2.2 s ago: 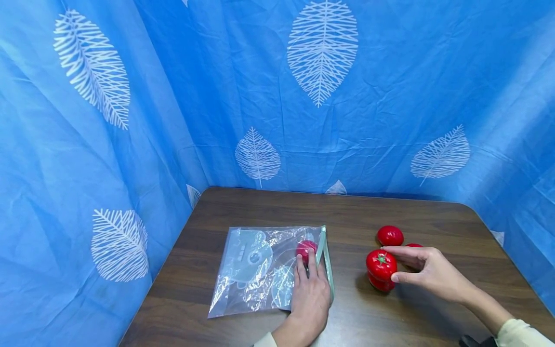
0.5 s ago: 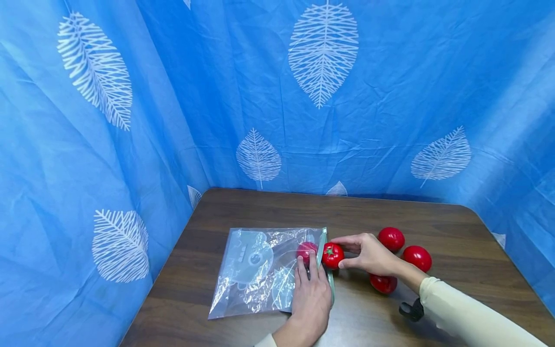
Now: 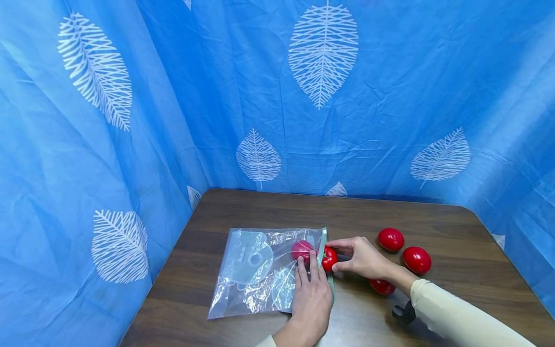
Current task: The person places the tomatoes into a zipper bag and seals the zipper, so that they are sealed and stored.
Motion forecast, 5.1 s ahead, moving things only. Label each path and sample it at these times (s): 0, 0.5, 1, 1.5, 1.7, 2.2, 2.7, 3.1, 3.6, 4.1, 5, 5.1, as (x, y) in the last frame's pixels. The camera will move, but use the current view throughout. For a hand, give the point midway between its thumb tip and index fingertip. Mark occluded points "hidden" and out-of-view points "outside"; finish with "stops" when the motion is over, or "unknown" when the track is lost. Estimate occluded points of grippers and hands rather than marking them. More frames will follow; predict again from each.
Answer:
red tomato with green stem: (328, 258) (325, 260) (323, 259) (315, 257) (313, 257) (308, 256) stops
right hand: (331, 257) (328, 258) (330, 258) (323, 257) (324, 257) (320, 255) (320, 254) (335, 256) (361, 260) (378, 266) (390, 278) (390, 279)

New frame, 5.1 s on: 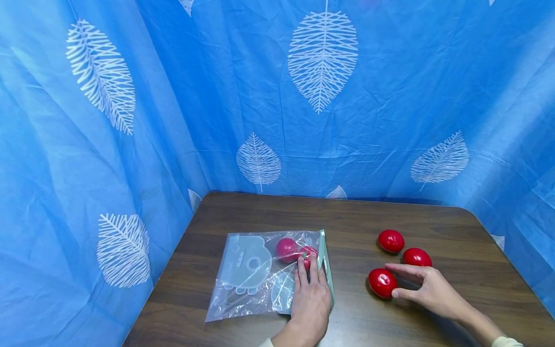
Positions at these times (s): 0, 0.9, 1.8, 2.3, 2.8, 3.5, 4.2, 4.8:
red tomato: (382, 282) (380, 282) (367, 271) (349, 265) (335, 264) (332, 261) (324, 262) (321, 261)
right hand: (391, 280) (390, 281) (377, 271) (358, 265) (343, 263) (338, 260) (328, 261) (329, 259)

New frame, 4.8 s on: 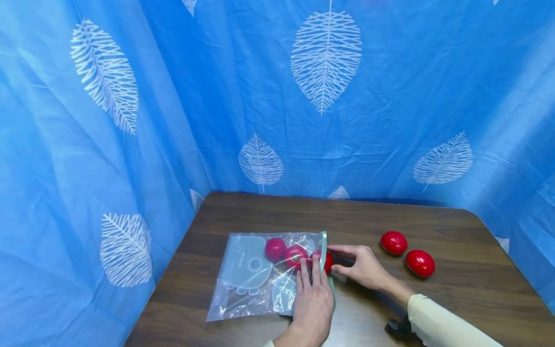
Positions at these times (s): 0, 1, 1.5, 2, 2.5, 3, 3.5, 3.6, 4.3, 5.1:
red tomato: (323, 262) (307, 262) (306, 261) (297, 261) stops
right hand: (331, 260) (317, 260) (316, 260) (308, 262) (319, 261) (345, 260) (386, 262) (391, 263) (442, 266) (451, 268)

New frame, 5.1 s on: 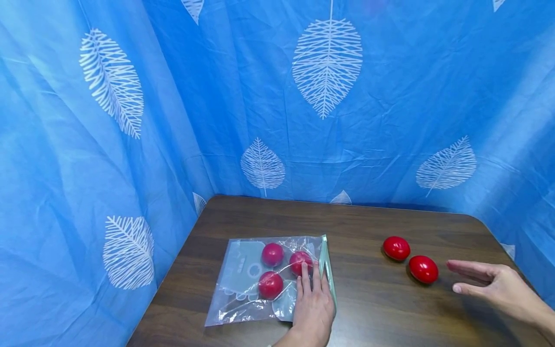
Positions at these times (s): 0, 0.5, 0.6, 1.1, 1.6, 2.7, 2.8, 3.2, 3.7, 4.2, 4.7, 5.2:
red tomato: (423, 269) (423, 269) (423, 269) (422, 268) (422, 268) (394, 268) (389, 269) (370, 271) (351, 270) (337, 268) (330, 267) (323, 267)
right hand: (454, 275) (444, 270) (442, 269) (433, 267) (432, 268) (403, 268) (398, 268) (379, 270) (359, 269) (344, 266) (333, 265) (329, 265)

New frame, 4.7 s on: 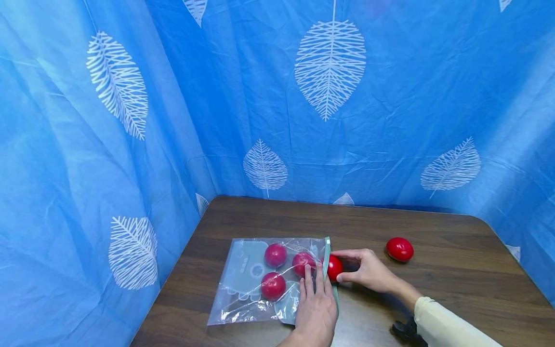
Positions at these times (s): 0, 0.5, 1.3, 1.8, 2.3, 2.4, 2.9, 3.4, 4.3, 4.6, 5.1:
red tomato: (333, 268) (327, 268) (322, 267) (322, 265) (321, 265) (320, 264) (310, 265) (308, 266) (311, 263) stops
left hand: (332, 302) (332, 300) (331, 295) (332, 293) (332, 292) (332, 291) (330, 288) (329, 289) (330, 296) stops
right hand: (336, 266) (332, 266) (332, 266) (332, 264) (331, 264) (330, 264) (323, 264) (320, 265) (353, 268) (378, 266) (420, 259)

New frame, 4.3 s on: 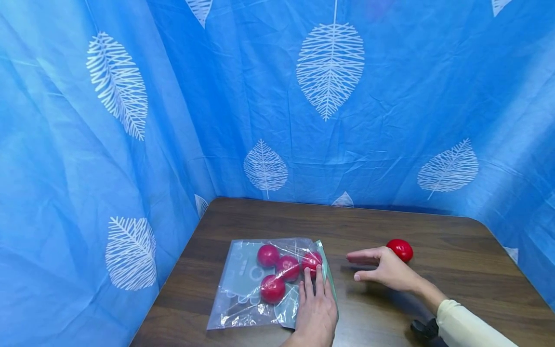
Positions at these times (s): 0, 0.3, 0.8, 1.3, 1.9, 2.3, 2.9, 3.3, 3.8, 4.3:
right hand: (354, 267) (379, 265) (419, 258) (434, 256) (421, 253) (414, 250) (408, 250) (408, 250) (407, 251) (403, 250)

